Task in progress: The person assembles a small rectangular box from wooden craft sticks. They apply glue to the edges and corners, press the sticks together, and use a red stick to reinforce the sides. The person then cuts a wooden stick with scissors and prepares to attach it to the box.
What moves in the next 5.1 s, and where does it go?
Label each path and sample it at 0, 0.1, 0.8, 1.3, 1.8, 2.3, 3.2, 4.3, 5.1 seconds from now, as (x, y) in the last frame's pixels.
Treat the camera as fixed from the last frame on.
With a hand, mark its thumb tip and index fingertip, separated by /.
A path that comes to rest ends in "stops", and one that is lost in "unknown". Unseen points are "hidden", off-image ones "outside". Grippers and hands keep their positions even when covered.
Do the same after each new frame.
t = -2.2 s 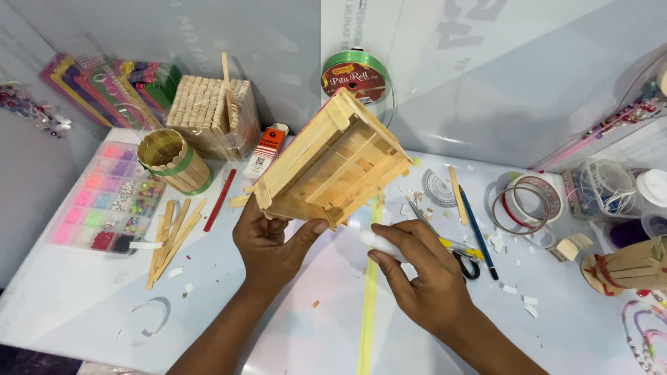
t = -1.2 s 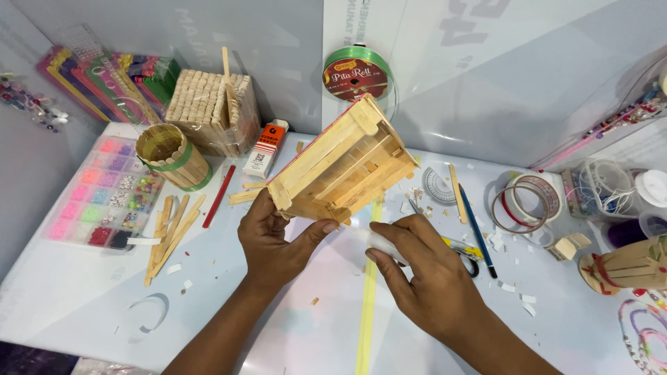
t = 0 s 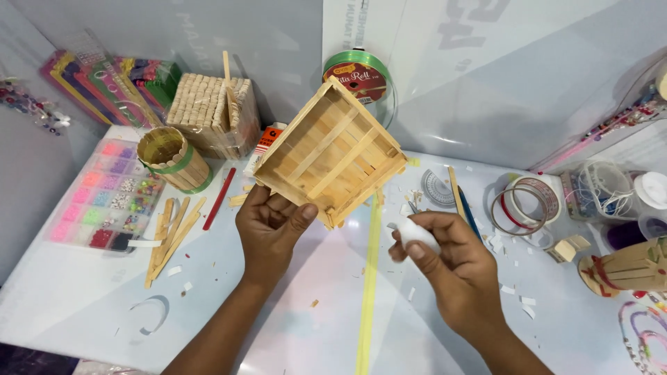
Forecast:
wooden craft-stick box: (330, 153) (331, 154) (318, 147) (336, 157) (332, 157) (339, 160) (392, 200) (402, 265) (393, 260)
small white glue bottle: (416, 235) (426, 229) hidden hidden hidden hidden hidden (357, 183) (357, 183)
left hand: (312, 206)/(294, 201) (312, 207)/(297, 190) (297, 205)/(272, 170) (308, 212)/(286, 172) (311, 206)/(298, 172) (309, 205)/(299, 175) (355, 232)/(340, 177) (389, 275)/(399, 267) (379, 265)/(389, 235)
right hand: (414, 247)/(412, 226) (427, 238)/(421, 208) (352, 189)/(353, 173) (359, 191)/(363, 170) (371, 195)/(381, 167) (372, 197)/(391, 156) (383, 254)/(383, 262) (407, 291)/(410, 294) (400, 266)/(399, 273)

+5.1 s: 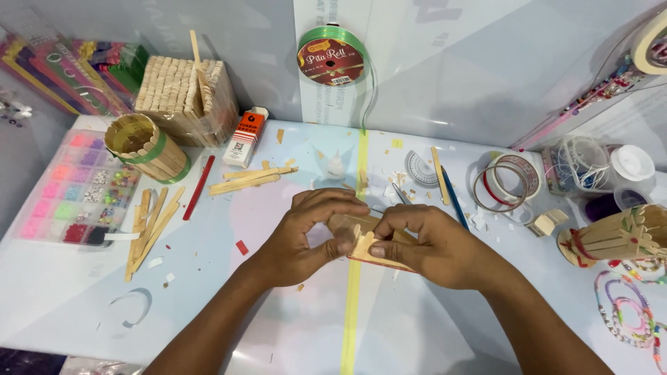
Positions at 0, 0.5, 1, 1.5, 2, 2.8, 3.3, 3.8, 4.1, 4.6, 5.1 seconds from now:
wooden craft-stick box: (370, 240) (370, 240) (384, 244) (384, 235) (384, 237) (384, 237) (385, 236) (396, 208) (384, 213) (379, 208) (380, 214)
left hand: (354, 245)/(365, 215) (363, 253)/(362, 239) (354, 253)/(347, 251) (355, 252)/(348, 244) (349, 257)/(376, 210) (350, 253)/(376, 212) (352, 258)/(378, 205) (337, 213)/(348, 177) (335, 220)/(339, 172) (332, 223)/(332, 169) (330, 212)/(343, 195)
right hand: (377, 245)/(377, 252) (370, 253)/(366, 255) (392, 255)/(393, 248) (414, 260)/(416, 260) (414, 260)/(410, 261) (417, 262)/(413, 266) (417, 260)/(413, 263) (428, 260)/(430, 266) (423, 262)/(421, 266) (433, 235)/(427, 207) (425, 249)/(432, 228)

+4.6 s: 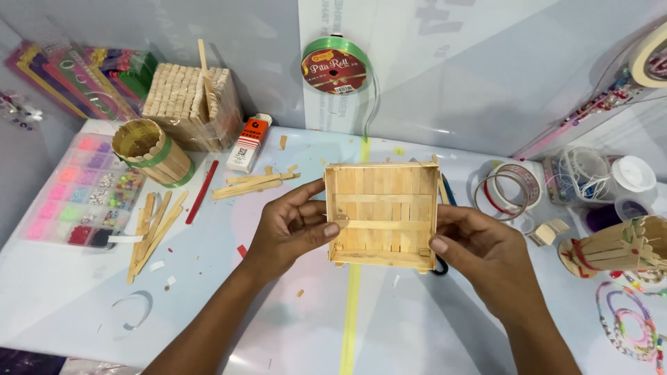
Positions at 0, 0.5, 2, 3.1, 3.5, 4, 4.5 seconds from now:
wooden craft-stick box: (381, 215) (382, 220) (367, 255) (370, 253) stops
left hand: (335, 228)/(336, 175) (332, 218)/(345, 201) (364, 278)/(357, 203) (363, 279)/(358, 205) (362, 275)/(358, 209) (360, 273)/(350, 203) (362, 274)/(354, 203)
right hand: (435, 242)/(429, 214) (426, 256)/(434, 235) (384, 280)/(387, 248) (382, 276)/(389, 249) stops

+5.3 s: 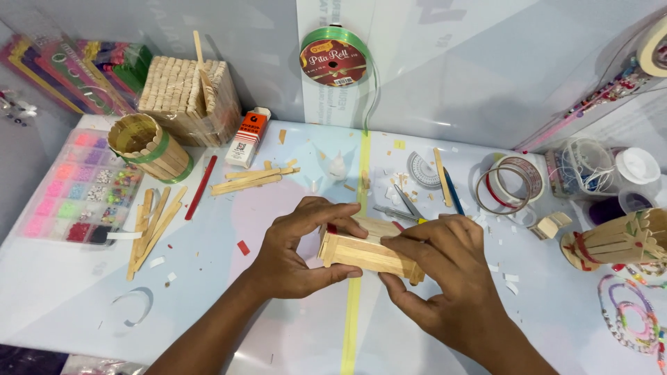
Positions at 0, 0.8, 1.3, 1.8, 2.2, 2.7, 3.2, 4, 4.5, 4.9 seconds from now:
wooden craft-stick box: (370, 247) (360, 266) (337, 264) stops
red craft stick: (201, 187) (201, 187) (201, 187) (199, 176) (207, 184) (298, 231) (352, 244) (363, 233) (430, 276) (430, 276)
left hand: (361, 274)/(355, 206) (328, 208)/(346, 209) (302, 247)/(299, 226) (200, 206)/(195, 207) (186, 207)/(189, 184) (284, 239)/(290, 232) (333, 238)/(343, 237) (294, 231)/(301, 221) (290, 243)/(287, 233) (300, 251)/(304, 243)
right hand: (382, 270)/(387, 243) (387, 301)/(384, 306) (375, 275)/(375, 270) (379, 261)/(372, 254) (409, 246)/(406, 237) (389, 247)/(398, 220) (386, 242)/(370, 246) (412, 254)/(400, 256) (447, 269)/(446, 266) (379, 278)/(369, 257)

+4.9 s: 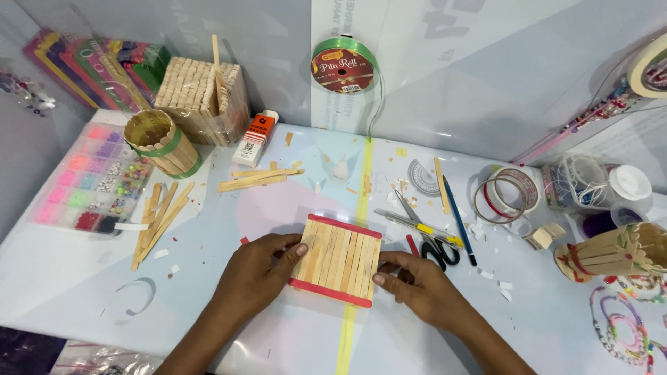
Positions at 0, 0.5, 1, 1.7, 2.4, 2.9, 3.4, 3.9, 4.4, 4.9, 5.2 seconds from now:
wooden craft-stick box: (336, 260) (356, 236) (361, 248) (358, 259) (358, 263) (363, 266) (363, 264) (359, 258) (347, 262) stops
left hand: (303, 246)/(306, 240) (310, 266)/(307, 233) (316, 274)/(313, 248) (313, 268)/(312, 266) (326, 263)/(323, 270) (333, 267)/(329, 276) (341, 291)/(336, 289) (340, 287)/(326, 291) (335, 238)/(333, 224) (338, 228)/(322, 238) (337, 231)/(321, 240)
right hand: (378, 277)/(368, 258) (393, 270)/(400, 241) (397, 267)/(403, 241) (393, 276)/(398, 258) (419, 275)/(406, 255) (399, 281)/(403, 281) (399, 284)/(404, 284) (393, 281)/(403, 288) (370, 300)/(379, 292) (358, 297)/(366, 299) (359, 297)/(364, 299)

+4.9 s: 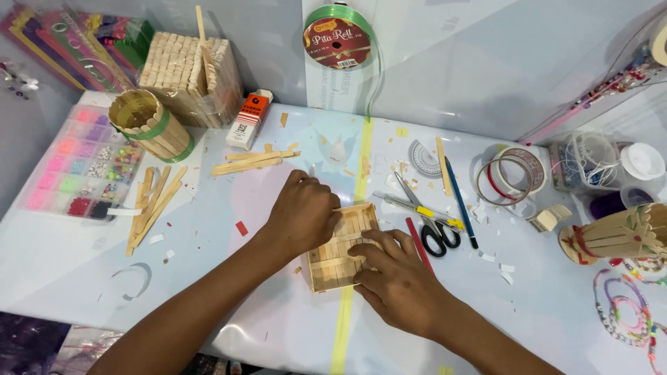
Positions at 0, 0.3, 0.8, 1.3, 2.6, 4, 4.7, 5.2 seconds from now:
small white glue bottle: (338, 151) (338, 151) (338, 151) (344, 147) (345, 170) (330, 185) (334, 182) (329, 182)
left hand: (335, 212)/(319, 223) (334, 215)/(317, 224) (310, 169)/(309, 158) (294, 161)/(297, 151) (308, 179)/(313, 168) (302, 162)/(306, 154) (303, 163)/(313, 156) (297, 161)/(312, 159)
right hand: (355, 283)/(362, 285) (355, 282)/(361, 284) (357, 178)/(363, 152) (345, 149)/(345, 157) (344, 179)/(340, 171) (328, 196)/(321, 186) (328, 188)/(320, 181) (328, 190)/(317, 187)

